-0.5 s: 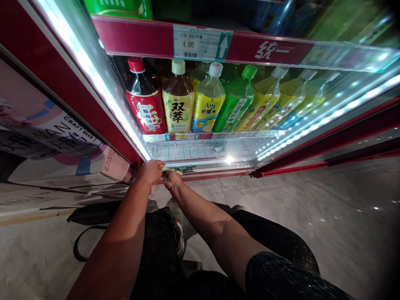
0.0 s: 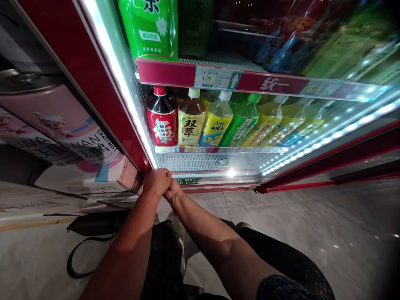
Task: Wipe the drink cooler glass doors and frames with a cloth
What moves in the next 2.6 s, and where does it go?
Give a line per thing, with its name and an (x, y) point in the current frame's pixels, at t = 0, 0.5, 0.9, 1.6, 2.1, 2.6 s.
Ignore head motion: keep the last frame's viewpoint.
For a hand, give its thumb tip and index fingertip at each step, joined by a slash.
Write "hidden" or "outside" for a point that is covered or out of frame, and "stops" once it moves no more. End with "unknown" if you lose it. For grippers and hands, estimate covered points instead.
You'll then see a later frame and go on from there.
crumpled beige cloth: (170, 178) (165, 167) (159, 153) (136, 145) (117, 123) (97, 98)
left hand: (171, 172)/(169, 177) (163, 159)/(162, 165) (152, 166)/(153, 151) (151, 167)/(146, 152) (156, 162)/(139, 137) (156, 154)/(133, 122)

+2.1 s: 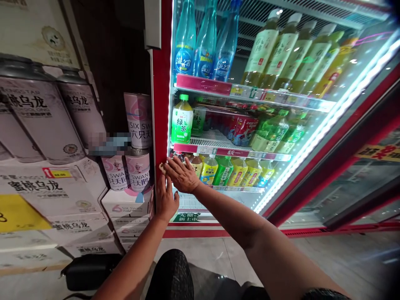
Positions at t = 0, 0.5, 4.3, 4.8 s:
crumpled beige cloth: (164, 167) (164, 159) (221, 49) (187, 18)
right hand: (172, 177)/(163, 165) (175, 163)/(161, 155) (217, 62)/(226, 37) outside/(189, 21)

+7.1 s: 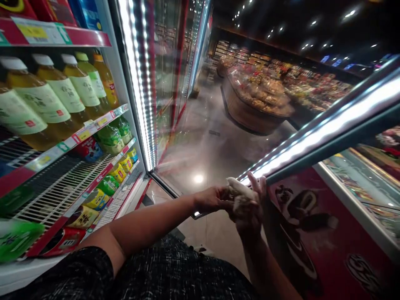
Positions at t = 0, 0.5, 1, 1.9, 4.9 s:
crumpled beige cloth: (241, 197) (177, 163) (174, 140) (173, 164) hidden
red-framed glass cooler door: hidden hidden (208, 123) (200, 135) (201, 157)
left hand: (238, 207)/(246, 197) (184, 167)/(180, 164) (175, 140)/(168, 135) (177, 168)/(173, 159) unknown

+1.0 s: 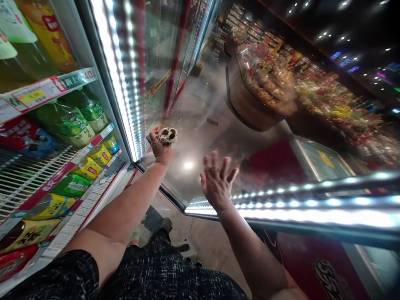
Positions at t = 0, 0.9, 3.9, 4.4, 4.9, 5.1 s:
crumpled beige cloth: (167, 136) (163, 162) hidden (146, 170) (151, 172) (151, 173)
red-framed glass cooler door: (216, 117) (201, 130) (197, 152) stops
left hand: (168, 137)/(159, 128) (167, 168)/(164, 156) unknown
right hand: (202, 176)/(205, 157) (192, 183)/(184, 171) (162, 189)/(159, 182) stops

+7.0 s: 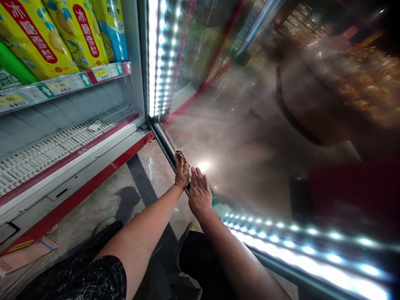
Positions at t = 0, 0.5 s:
right hand: (194, 189)/(191, 172) (204, 196)/(200, 179)

